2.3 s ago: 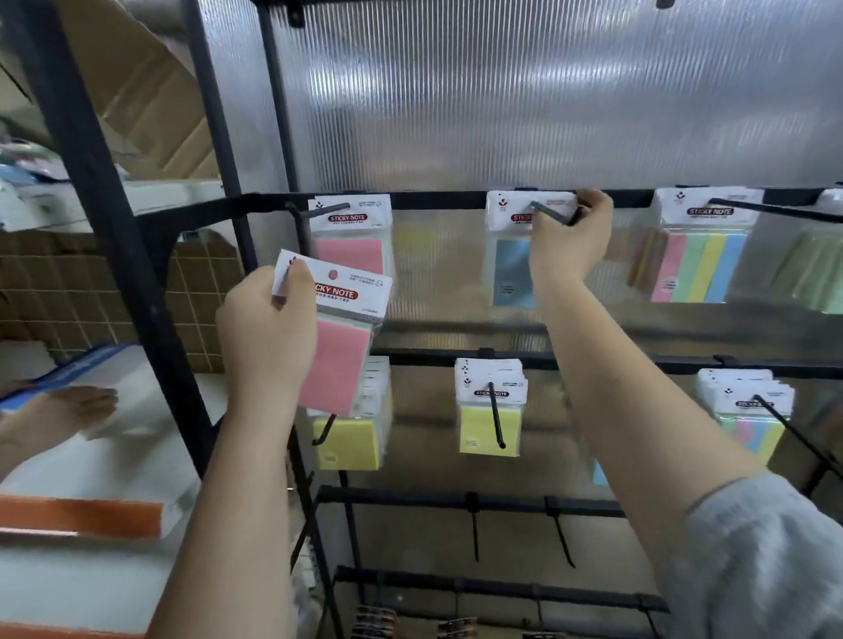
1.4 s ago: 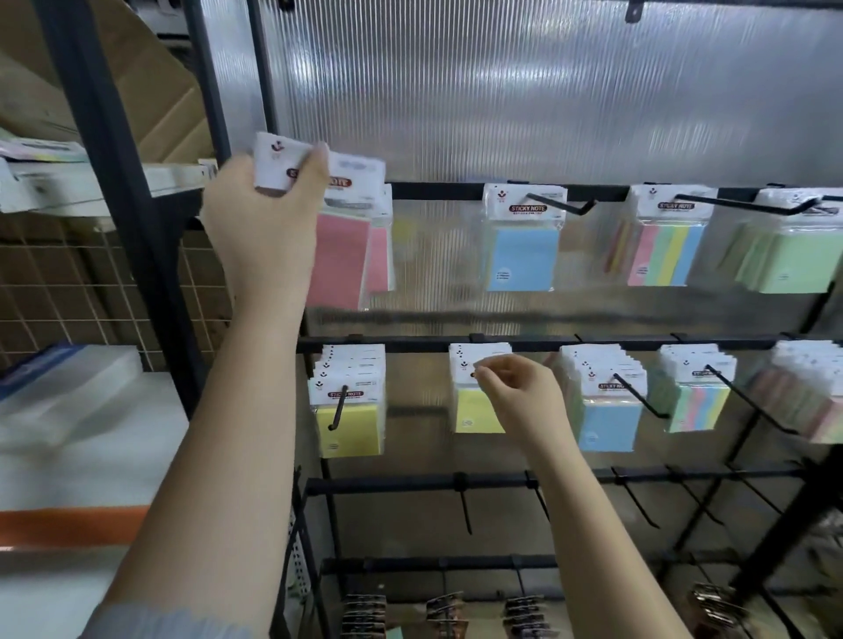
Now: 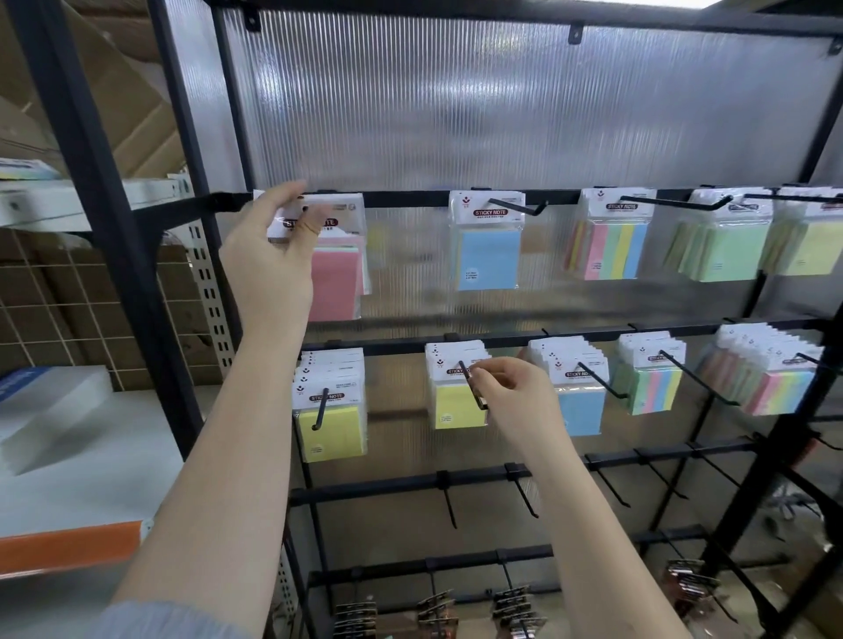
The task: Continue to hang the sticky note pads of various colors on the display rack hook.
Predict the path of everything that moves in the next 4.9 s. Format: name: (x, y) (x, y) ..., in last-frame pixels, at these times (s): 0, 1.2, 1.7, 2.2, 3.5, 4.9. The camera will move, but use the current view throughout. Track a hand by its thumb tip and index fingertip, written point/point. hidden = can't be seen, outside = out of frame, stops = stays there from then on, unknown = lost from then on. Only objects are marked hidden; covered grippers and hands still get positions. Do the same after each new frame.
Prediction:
pink sticky note pack: (327, 264) (319, 260) (332, 259) (347, 247) (334, 253) (334, 253)
yellow sticky note pack: (456, 390) (456, 390) (456, 390) (456, 390) (457, 408) (503, 470)
left hand: (324, 194)/(304, 181) (283, 176)/(275, 174) (305, 205)/(299, 194) (319, 207)/(286, 190) (295, 408)/(283, 399) (296, 416)/(305, 447)
right hand: (477, 365)/(468, 364) (473, 362)/(463, 360) (485, 356)/(474, 357) (495, 350)/(489, 347) (481, 377)/(476, 405) (531, 403)/(549, 444)

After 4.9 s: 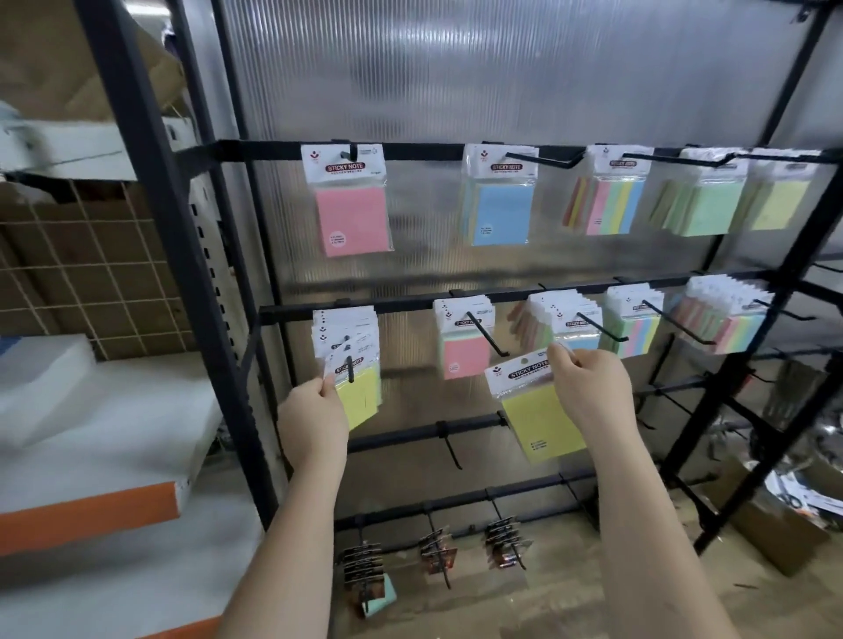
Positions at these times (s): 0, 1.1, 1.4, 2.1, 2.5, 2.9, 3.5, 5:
yellow sticky note pack: (537, 406) (839, 435) outside outside outside outside outside hidden
yellow strip sticky note pack: (354, 387) (551, 399) (677, 403) (753, 295) (733, 281) (725, 283) (756, 281) outside
left hand: (323, 372)/(335, 401) (522, 335)/(533, 372) (656, 331)/(662, 370) (743, 248)/(747, 263) (724, 236)/(729, 250) (713, 240)/(713, 259) (736, 236)/(750, 256) outside
right hand: (559, 346)/(584, 378) outside/(827, 403) outside outside outside outside outside (782, 312)/(795, 319)

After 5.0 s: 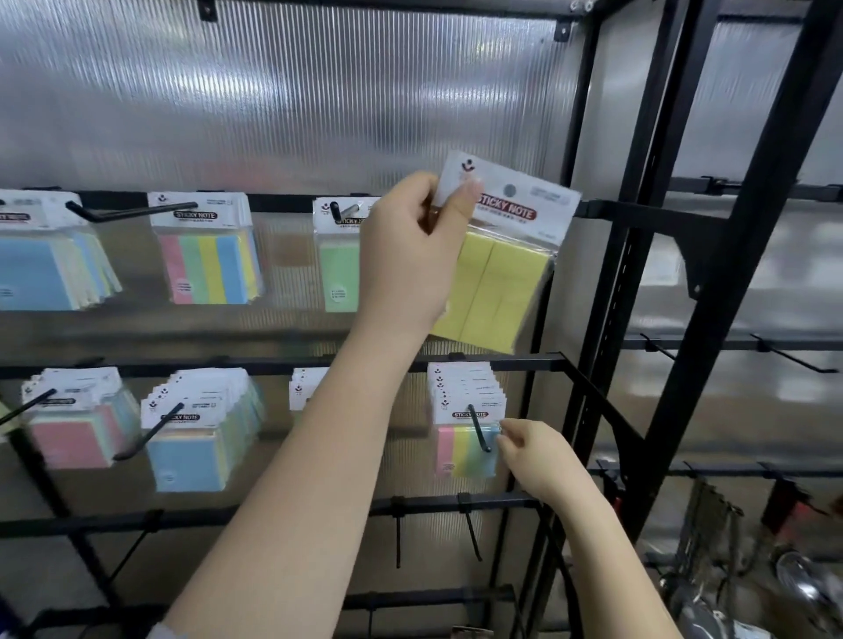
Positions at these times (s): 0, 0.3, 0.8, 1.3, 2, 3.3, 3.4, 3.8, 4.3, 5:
yellow strip sticky note pack: (498, 254) (524, 262) (514, 275) (487, 258) stops
pink-yellow-green-blue striped sticky note pack: (466, 436) (466, 436) (466, 436) (466, 436) (466, 436) (517, 475) (518, 468) (529, 448) (473, 449) (129, 473)
green-pink-blue-yellow striped sticky note pack: hidden hidden hidden hidden hidden (329, 426) (333, 431) (313, 465) (260, 524) outside
left hand: (472, 174)/(459, 223) (501, 196)/(485, 236) (488, 210)/(472, 247) (474, 208)/(450, 233) (399, 302)/(408, 317) (316, 406)/(302, 422) (313, 406)/(304, 434) (284, 424)/(293, 454) (234, 447)/(235, 458) outside
right hand: (502, 431)/(502, 446) (497, 429)/(491, 421) (496, 427)/(489, 420) (500, 423)/(487, 421) (498, 423)/(493, 418) (513, 399)/(540, 428) (517, 393)/(539, 424) (538, 370)/(557, 419) (473, 374)/(471, 411) (147, 384)/(159, 466)

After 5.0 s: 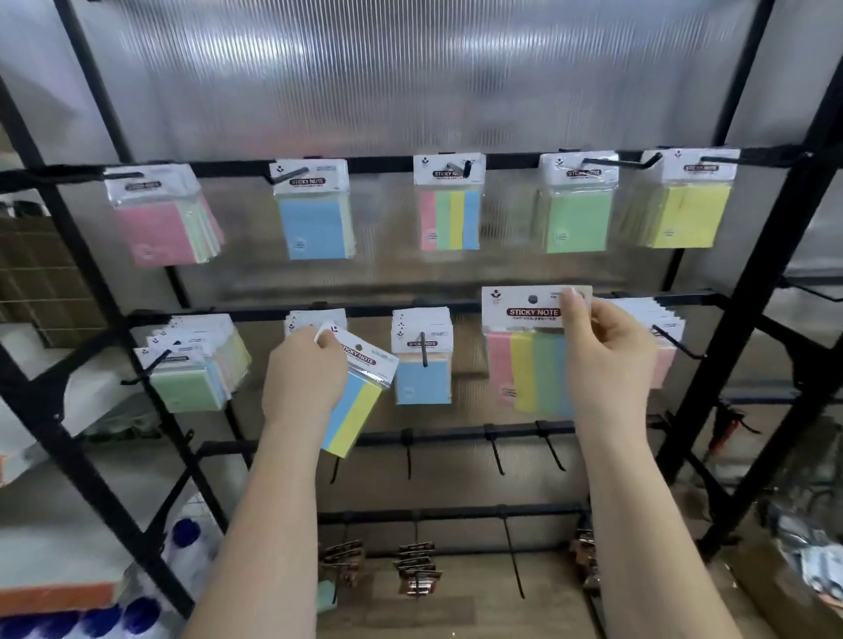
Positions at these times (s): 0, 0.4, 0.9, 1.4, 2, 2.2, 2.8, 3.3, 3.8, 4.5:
pink-yellow-green-blue striped sticky note pack: (533, 353) (477, 260) (471, 216) (455, 213) (448, 206) (450, 206) (450, 206) hidden hidden hidden
green-pink-blue-yellow striped sticky note pack: (354, 393) (346, 353) (367, 318) (368, 309) (375, 287) (387, 287) (466, 242) (471, 215) (469, 218) (459, 211)
left hand: (316, 333)/(325, 360) (301, 297)/(306, 330) (318, 264)/(328, 293) (323, 253)/(332, 282) (346, 234)/(334, 274) (358, 234)/(355, 277) (444, 180)/(440, 218) (453, 153)/(450, 190) (447, 161)/(440, 204) (445, 162)/(433, 196)
right hand: (571, 287)/(570, 344) (500, 190)/(528, 246) (487, 153)/(520, 194) (476, 156)/(470, 190) (491, 163)/(486, 165) (514, 202)/(497, 211) (536, 321)/(530, 326) (534, 334)/(526, 336) stops

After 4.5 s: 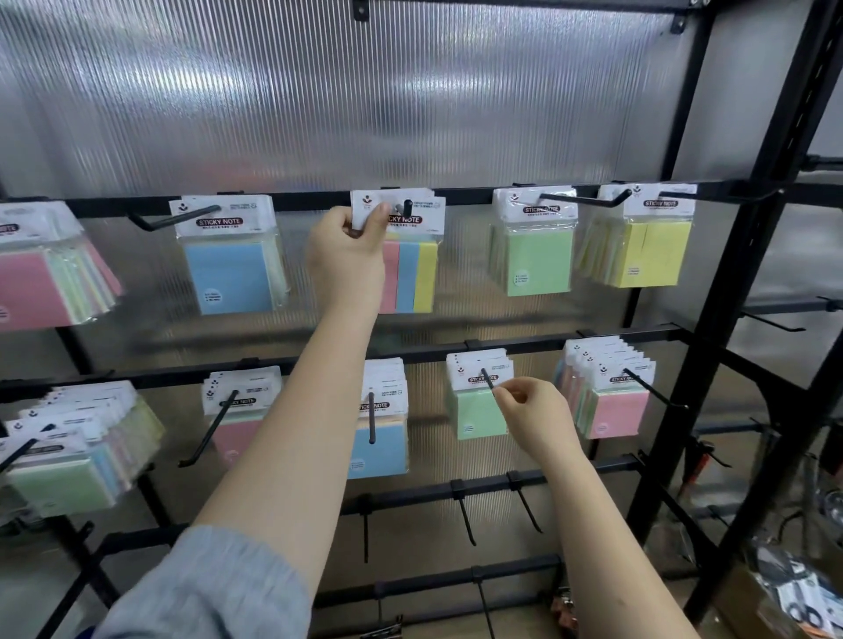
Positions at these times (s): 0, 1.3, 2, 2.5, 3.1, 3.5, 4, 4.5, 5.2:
green sticky note pack: (479, 398) (481, 402) (504, 442) (541, 485) (564, 504) (591, 516) (646, 374) (614, 250) (568, 247)
blue sticky note pack: (378, 433) (378, 433) (378, 433) (380, 441) (379, 490) (368, 505) (430, 443) (458, 426) (444, 400)
left hand: (385, 198)/(371, 238) (323, 376)/(328, 378) (340, 400)/(334, 402) (352, 414)/(341, 420) (338, 436)/(344, 467) (322, 438)/(333, 482) (376, 381)/(387, 420) (404, 367)/(411, 407) (388, 340)/(402, 383)
right hand: (501, 385)/(492, 389) (508, 378)/(510, 378) (523, 405)/(520, 426) (556, 427)/(568, 443) (588, 425)/(615, 465) (637, 430)/(629, 476) (688, 293)/(680, 319) (654, 169)/(648, 201) (597, 181)/(603, 210)

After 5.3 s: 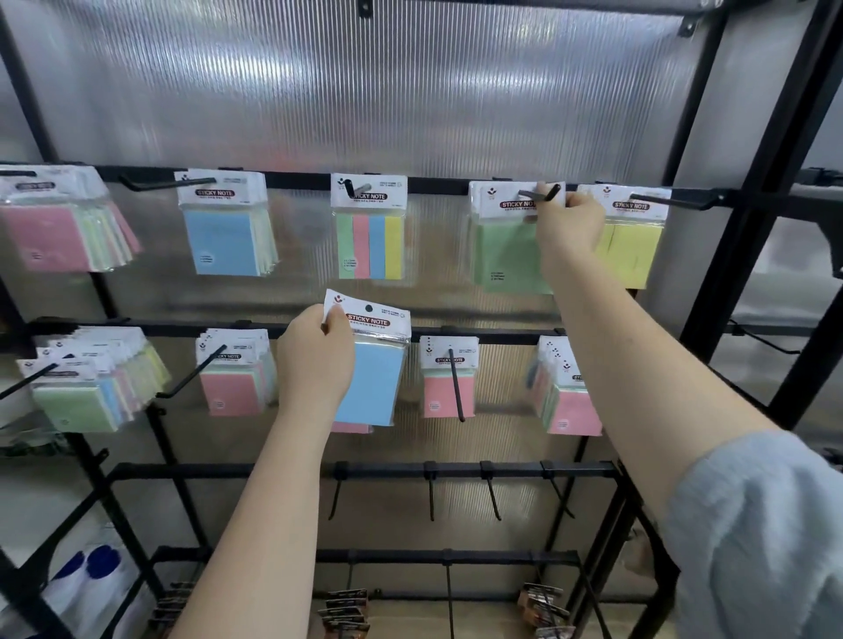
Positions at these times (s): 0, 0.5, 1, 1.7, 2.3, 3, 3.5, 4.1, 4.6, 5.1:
blue sticky note pack: (371, 361) (343, 353) (242, 371) (101, 283) (147, 236) (171, 246) (219, 229) stops
pink sticky note pack: (352, 428) (352, 428) (352, 428) (352, 428) (352, 428) (352, 428) (352, 428) (352, 428) (342, 394) (331, 416)
left hand: (329, 303)/(333, 341) (296, 296)/(300, 331) (184, 307)/(197, 349) (34, 211)/(54, 269) (102, 174)/(83, 221) (133, 181)/(109, 223) (190, 184)/(177, 202) (175, 273)/(183, 281) (159, 363)/(172, 365) (163, 377)/(169, 387)
right hand: (546, 181)/(541, 203) (544, 203)/(538, 199) (470, 299)/(483, 287) (331, 362)/(333, 355) (336, 364)/(339, 353) (339, 365)/(342, 355) (343, 359)/(348, 347) (357, 383)/(348, 383) (357, 386)/(375, 377) (351, 391)/(340, 415)

